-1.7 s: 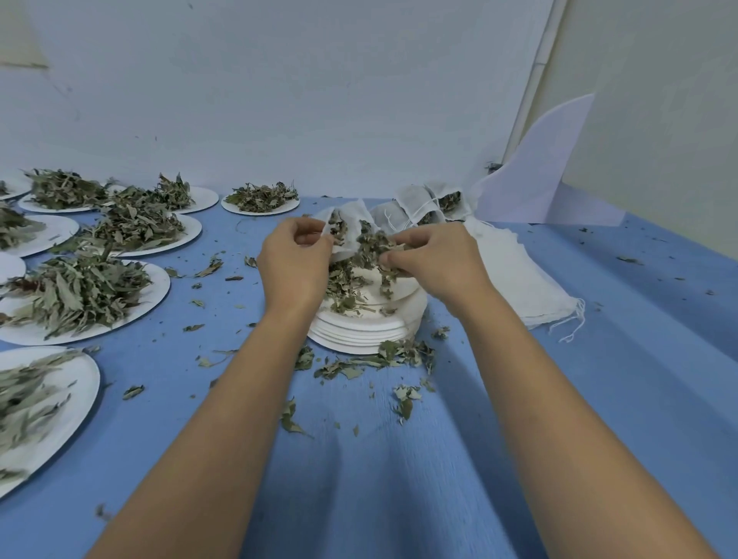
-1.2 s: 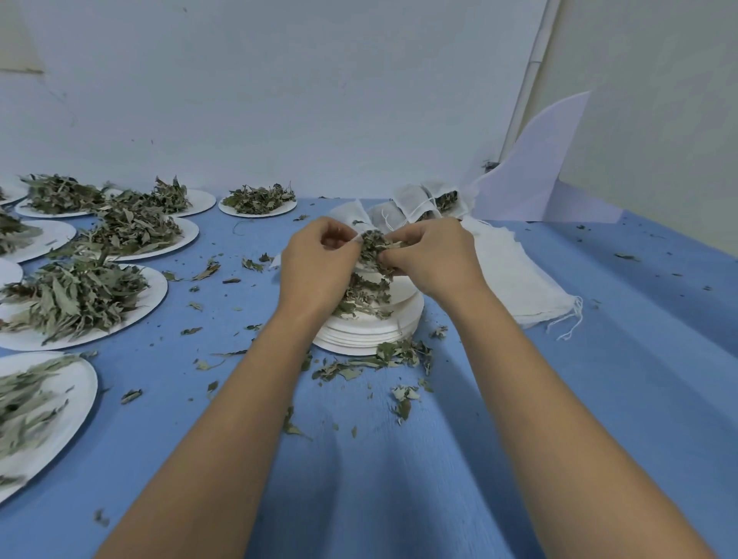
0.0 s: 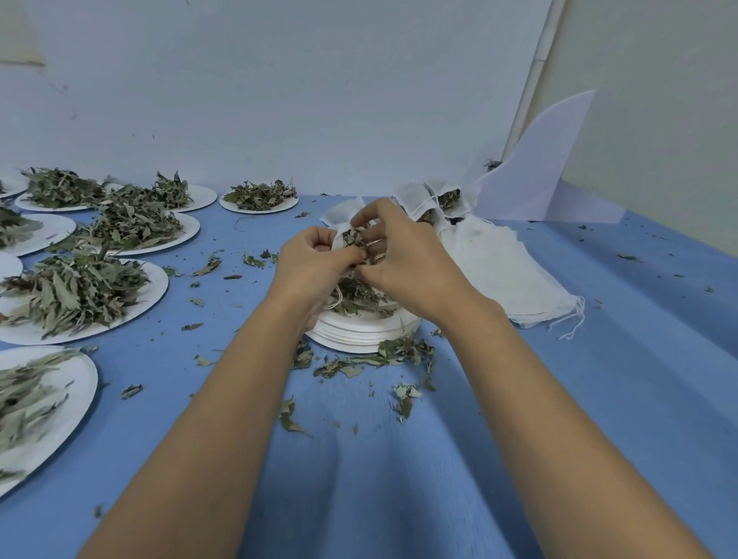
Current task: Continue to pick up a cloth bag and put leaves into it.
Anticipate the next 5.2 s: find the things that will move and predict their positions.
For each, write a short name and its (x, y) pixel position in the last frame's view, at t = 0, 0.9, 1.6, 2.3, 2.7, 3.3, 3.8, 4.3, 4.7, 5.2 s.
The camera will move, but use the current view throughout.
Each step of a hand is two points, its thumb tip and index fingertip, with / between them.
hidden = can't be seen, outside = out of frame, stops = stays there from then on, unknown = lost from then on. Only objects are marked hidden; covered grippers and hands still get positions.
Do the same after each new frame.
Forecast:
white cloth drawstring bag: (344, 240) (346, 234) (347, 243) (350, 243) (347, 249) (352, 242) (345, 244) (317, 228) (313, 219) (311, 220)
white paper plate: (369, 290) (369, 290) (369, 290) (369, 290) (369, 290) (369, 290) (369, 290) (369, 290) (371, 271) (365, 279)
left hand: (364, 253)/(347, 243) (362, 250)/(347, 237) (342, 234)/(323, 235) (358, 244)/(329, 233) (354, 238)/(345, 222) (347, 234)/(344, 217) (351, 243)/(331, 225) (321, 226)/(305, 211) (318, 211)/(294, 199) (312, 212)/(289, 201)
right hand: (359, 264)/(350, 225) (372, 229)/(366, 219) (365, 237)/(360, 238) (372, 237)/(365, 237) (364, 238)/(359, 239) (367, 233)/(362, 232) (362, 234)/(358, 235) (372, 225)/(361, 218) (419, 270)/(426, 253) (413, 279)/(416, 260)

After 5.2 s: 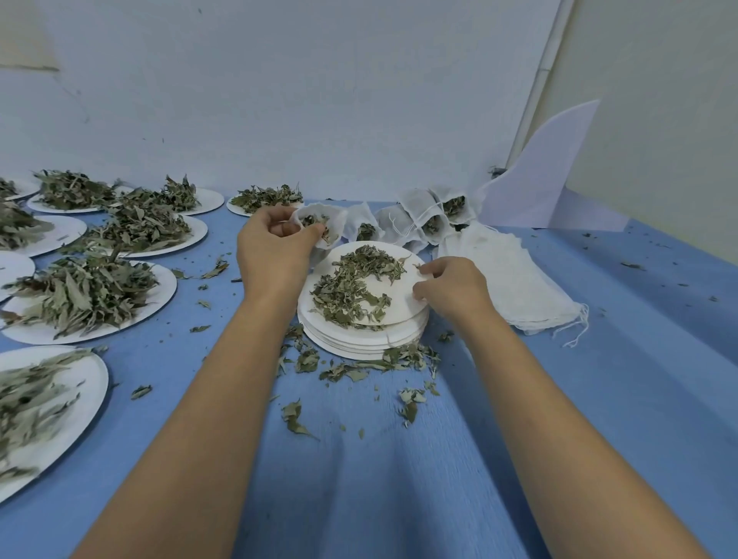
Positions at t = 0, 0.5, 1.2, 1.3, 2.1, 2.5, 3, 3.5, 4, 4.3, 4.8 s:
white paper plate: (370, 284) (370, 287) (370, 287) (370, 287) (370, 287) (370, 281) (380, 266) (370, 283) (369, 291) stops
small heap of dried leaves: (355, 285) (348, 297) (341, 294) (342, 295) (368, 288) (374, 284) stops
right hand: (418, 285)/(421, 266) (315, 266)/(343, 239) (307, 297)/(317, 263) (316, 300)/(319, 274) (353, 311)/(346, 265) (408, 244)/(420, 232) (427, 263)/(422, 256) (418, 271)/(416, 259) (364, 311)/(352, 303) (366, 325)/(336, 316) (362, 322)/(353, 323)

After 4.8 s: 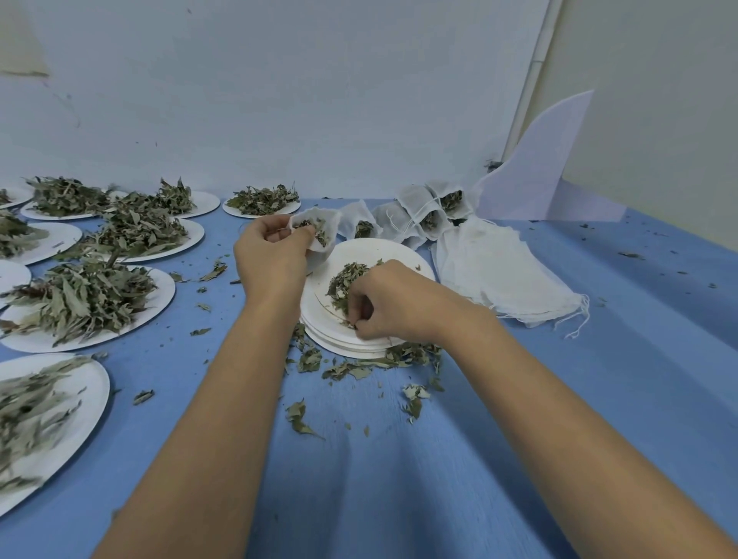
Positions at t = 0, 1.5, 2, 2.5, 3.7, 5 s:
white cloth drawstring bag: (317, 231) (316, 228) (345, 242) (343, 243) (331, 250) (355, 253)
small heap of dried leaves: (349, 285) (359, 299) (372, 284) (375, 255) (374, 252) (355, 250)
left hand: (311, 227)/(294, 217) (308, 220)/(293, 210) (333, 230)/(331, 223) (345, 224)/(341, 222) (378, 265)/(360, 256) (343, 250)/(338, 249)
right hand: (363, 320)/(354, 322) (362, 303)/(347, 277) (377, 273)/(368, 260) (370, 256)/(365, 245) (388, 258)/(376, 258) (374, 260)/(365, 250)

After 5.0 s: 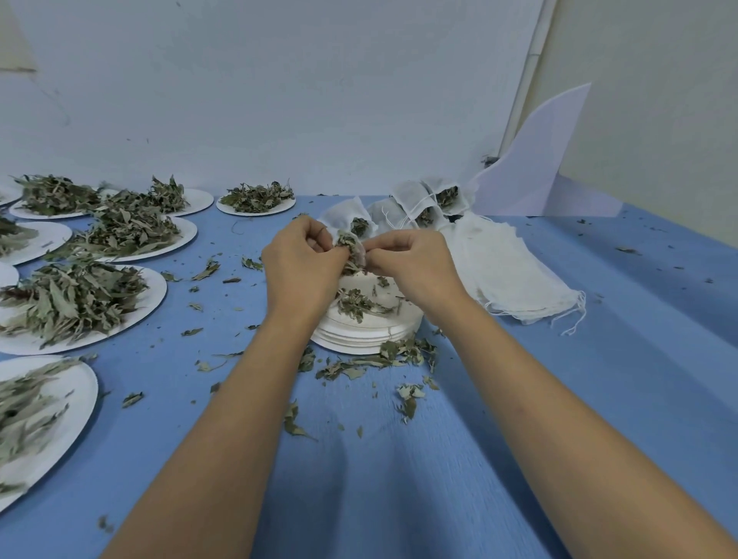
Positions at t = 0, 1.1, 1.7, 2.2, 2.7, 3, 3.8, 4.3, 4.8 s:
white cloth drawstring bag: (348, 251) (354, 240) (343, 259) (360, 240) (355, 235) (352, 239) (334, 239) (329, 245) (324, 246)
pinch of dried leaf scraps: (360, 303) (360, 303) (360, 303) (360, 303) (360, 303) (360, 303) (360, 303) (360, 307) (339, 304)
left hand: (336, 248)/(331, 247) (367, 254)/(347, 241) (316, 258)/(319, 251) (340, 233)/(333, 227) (349, 253)/(357, 233) (344, 245)/(348, 232) (318, 225)/(315, 223) (311, 228)/(311, 231) (306, 234)/(307, 233)
right hand: (368, 258)/(359, 248) (361, 244)/(371, 249) (350, 265)/(350, 256) (380, 226)/(382, 224) (359, 245)/(355, 213) (359, 236)/(357, 226) (379, 235)/(381, 231) (359, 282)/(373, 301) (398, 252)/(395, 248)

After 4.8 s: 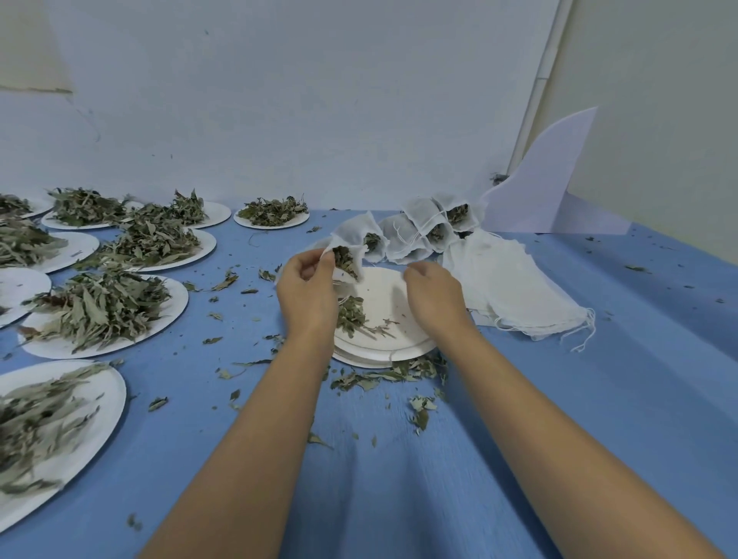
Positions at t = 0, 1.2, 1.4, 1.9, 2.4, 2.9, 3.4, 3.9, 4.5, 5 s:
white cloth drawstring bag: (340, 260) (319, 236) (327, 241) (327, 242) (354, 249) (359, 256) (364, 252) (371, 245) (363, 246) (375, 251)
pinch of dried leaf scraps: (353, 316) (367, 313) (369, 319) (362, 321) (383, 246) (368, 251) hidden hidden hidden hidden
left hand: (323, 249)/(324, 248) (296, 222)/(295, 221) (307, 225)/(308, 226) (309, 227)/(308, 228) (338, 231)/(339, 230) (348, 235)/(352, 237) (375, 250)/(370, 248) (379, 248)/(372, 248) (365, 248)/(362, 238) (379, 239)/(375, 240)
right hand: (411, 267)/(407, 263) (357, 313)/(336, 277) (369, 333)/(327, 305) (369, 320)/(351, 312) (384, 252)/(378, 233) (376, 249)/(363, 241) (389, 256)/(378, 271) (392, 250)/(379, 230) (380, 242)/(363, 226) (384, 240)/(399, 209)

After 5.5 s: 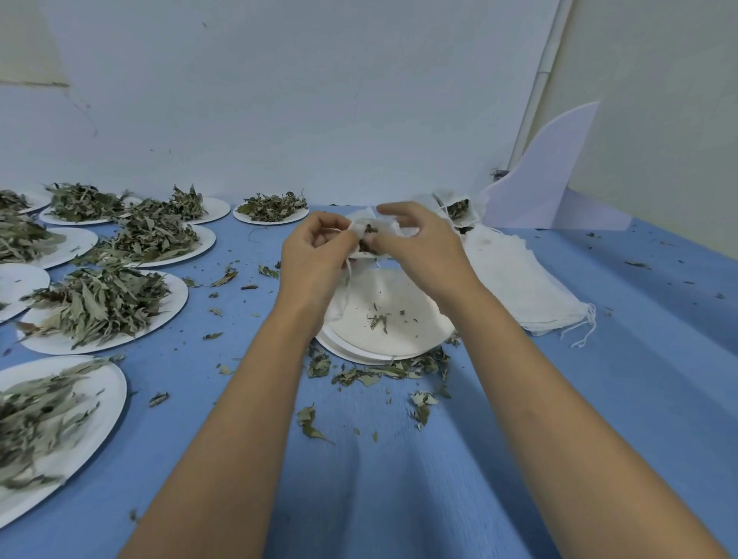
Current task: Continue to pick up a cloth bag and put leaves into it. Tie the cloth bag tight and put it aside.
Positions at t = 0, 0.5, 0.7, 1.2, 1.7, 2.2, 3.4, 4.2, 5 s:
white cloth drawstring bag: (364, 239) (375, 262) (357, 250) (345, 246) (359, 249) (370, 239) (368, 182) (385, 206) (364, 208)
left hand: (355, 233)/(352, 228) (376, 257)/(383, 246) (339, 227)/(339, 223) (318, 228)/(320, 220) (337, 225)/(339, 221) (377, 230)/(379, 232) (350, 166)/(351, 162) (354, 212)/(370, 202) (71, 245)/(97, 222)
right hand: (368, 229)/(376, 206) (373, 252)/(390, 242) (364, 243)/(385, 230) (367, 315)/(353, 304) (378, 310)/(372, 314) (381, 243)/(378, 247) (403, 202)/(381, 177) (403, 220)/(396, 231) (199, 285)/(198, 291)

